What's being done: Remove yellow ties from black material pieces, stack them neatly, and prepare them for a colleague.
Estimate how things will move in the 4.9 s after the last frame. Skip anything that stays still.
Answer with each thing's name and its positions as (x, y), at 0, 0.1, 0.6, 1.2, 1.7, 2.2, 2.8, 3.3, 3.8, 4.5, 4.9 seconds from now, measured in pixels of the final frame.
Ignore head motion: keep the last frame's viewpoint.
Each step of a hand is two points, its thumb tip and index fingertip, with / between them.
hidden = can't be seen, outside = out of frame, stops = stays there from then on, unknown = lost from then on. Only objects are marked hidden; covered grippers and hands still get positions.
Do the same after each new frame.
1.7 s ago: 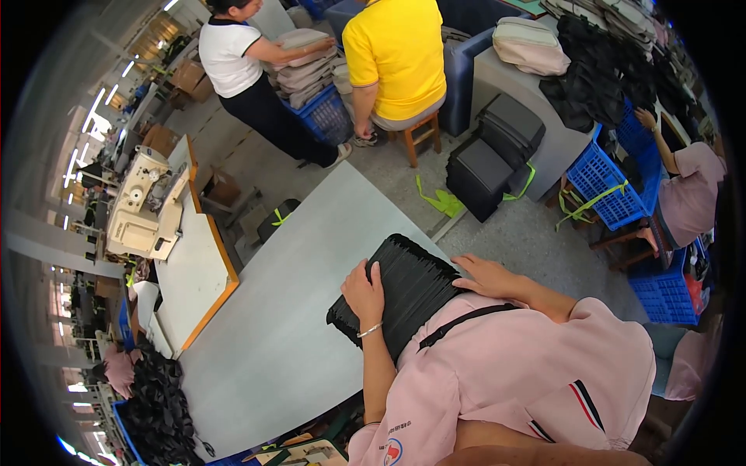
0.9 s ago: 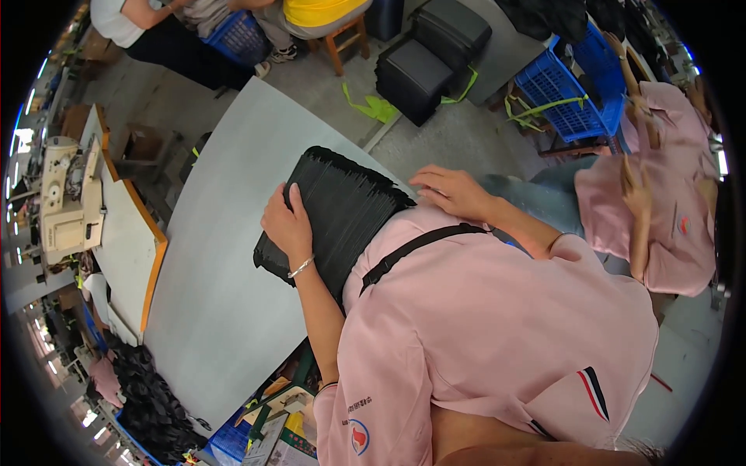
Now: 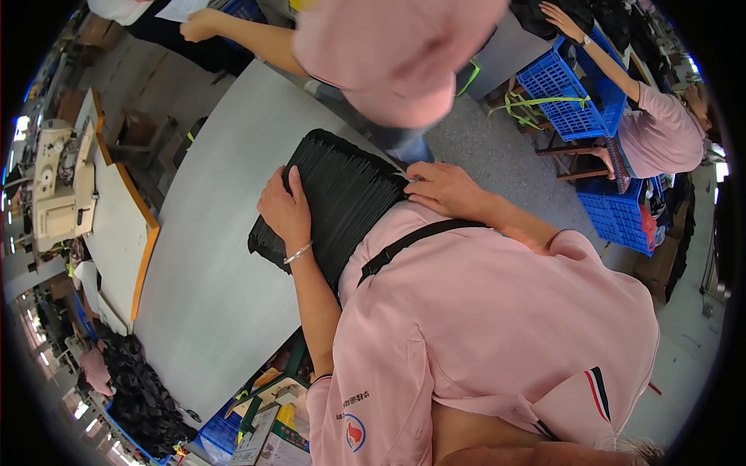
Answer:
right hand: (415, 200)/(412, 195) (413, 199)/(410, 194) (409, 203)/(401, 199) (413, 204)/(402, 201) (416, 211)/(411, 208) (414, 210)/(407, 206) (409, 211)/(387, 202) (412, 212)/(391, 205) (411, 212)/(392, 204) (403, 205)/(385, 194) (405, 206)/(388, 197)

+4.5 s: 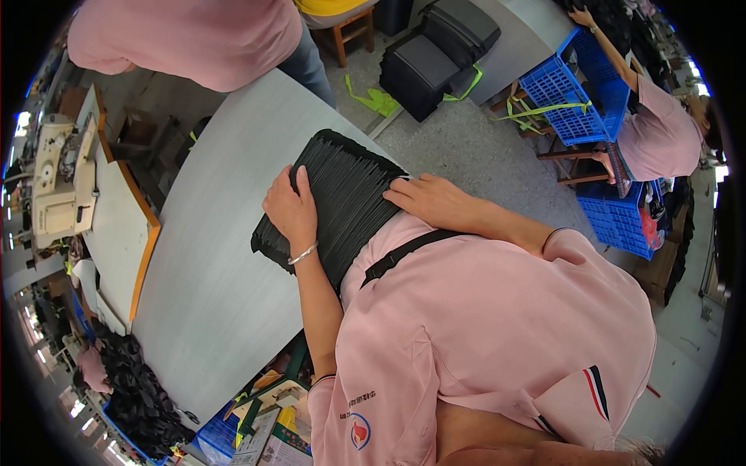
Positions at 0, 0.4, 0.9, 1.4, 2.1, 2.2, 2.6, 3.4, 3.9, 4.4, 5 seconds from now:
right hand: (410, 208)/(391, 196) (412, 208)/(395, 199) (411, 208)/(395, 199) (406, 203)/(383, 189) (406, 204)/(390, 191) (406, 204)/(389, 191) (410, 209)/(386, 193) (401, 205)/(376, 187) (401, 204)/(378, 188) (401, 201)/(370, 178) (400, 199)/(376, 183)

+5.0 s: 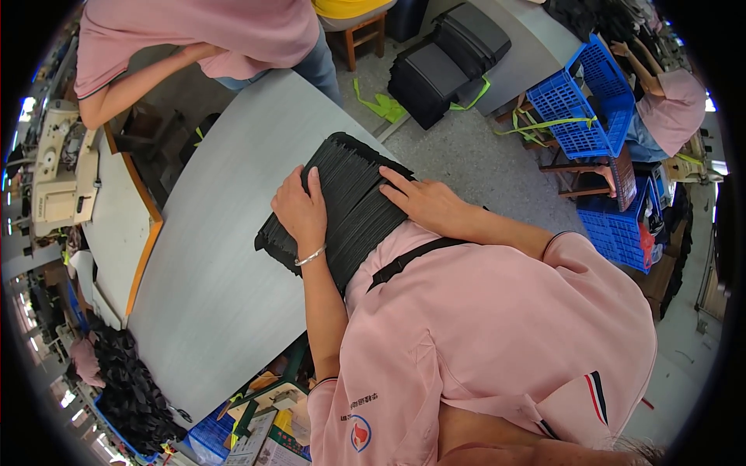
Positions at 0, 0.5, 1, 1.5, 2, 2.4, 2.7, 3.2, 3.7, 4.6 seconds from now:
right hand: (410, 206)/(386, 188) (410, 203)/(377, 176) (408, 203)/(378, 177) (409, 203)/(380, 178) (408, 204)/(379, 179) (410, 208)/(373, 168) (407, 203)/(375, 172) (405, 201)/(372, 179) (376, 219)/(359, 170) (377, 213)/(364, 168)

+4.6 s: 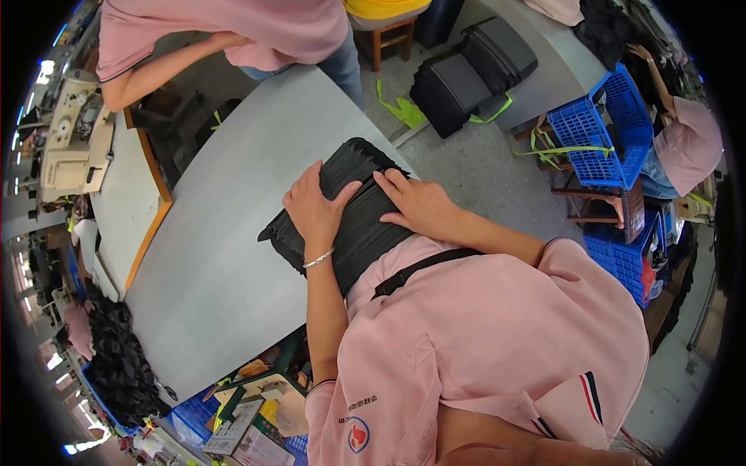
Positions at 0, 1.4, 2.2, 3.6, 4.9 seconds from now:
right hand: (387, 221)/(380, 175) (380, 218)/(376, 172) (378, 216)/(375, 178) (369, 212)/(368, 172) (370, 212)/(368, 169)

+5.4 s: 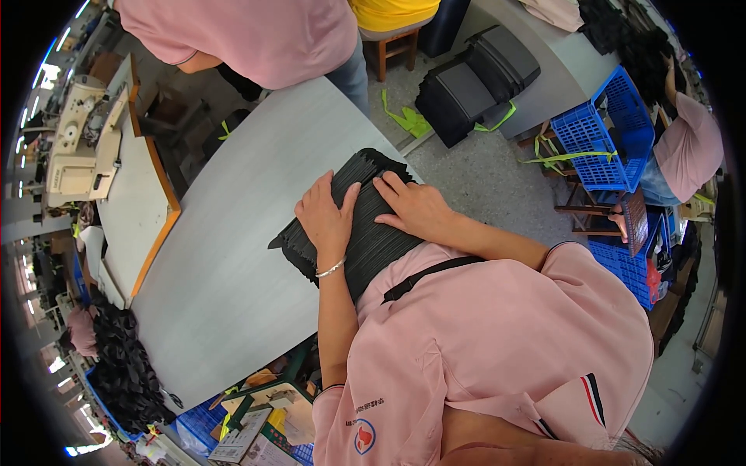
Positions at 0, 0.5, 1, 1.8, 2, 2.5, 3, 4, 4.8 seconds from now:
thick stack of black panels: (354, 224) (354, 223) (353, 224) (351, 224) (350, 224) (349, 226) (349, 226) (366, 241) (335, 317)
thin stack of black panels: hidden hidden hidden hidden hidden hidden hidden (337, 184) (280, 221)
left hand: (355, 187)/(330, 174) (356, 187)/(330, 174) (350, 184)/(330, 175) (348, 184)/(330, 174) (347, 183)/(330, 174) (341, 184)/(332, 175) (339, 182)/(330, 173) (348, 192)/(329, 167) (293, 286)/(294, 289)
right hand: (381, 221)/(380, 181) (381, 221)/(380, 183) (373, 219)/(372, 172) (376, 218)/(376, 179) (375, 217)/(374, 177) (365, 216)/(367, 167) (368, 216)/(370, 170) (357, 187)/(354, 173) (320, 231)/(307, 220)

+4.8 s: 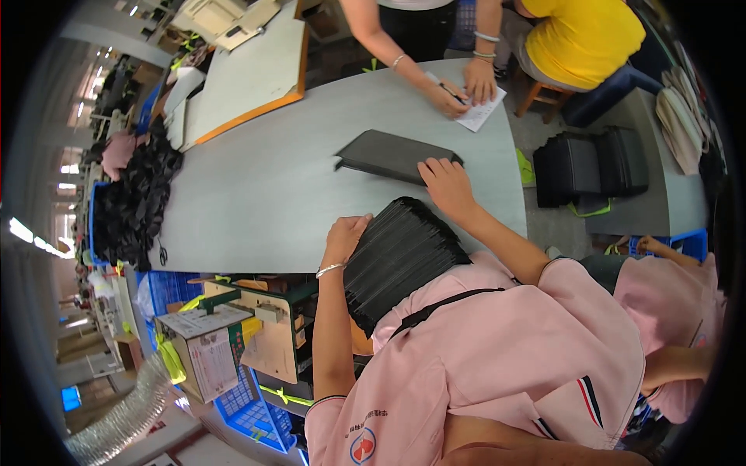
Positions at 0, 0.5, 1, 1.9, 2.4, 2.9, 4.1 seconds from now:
thick stack of black panels: (399, 261) (387, 268) (320, 244) (269, 224) (262, 221) stops
thin stack of black panels: (396, 157) (413, 177) stops
left hand: (368, 217)/(363, 223) (339, 240)/(342, 245) (285, 256)/(275, 240) (277, 219)/(257, 207) (278, 202)/(256, 197) (554, 157)/(552, 157) (591, 159)/(594, 177)
right hand: (425, 186)/(421, 171) (452, 272)/(453, 271) (356, 236)/(342, 245) (305, 228)/(308, 229) (475, 189)/(464, 192) (594, 167)/(590, 168) (629, 162)/(642, 165)

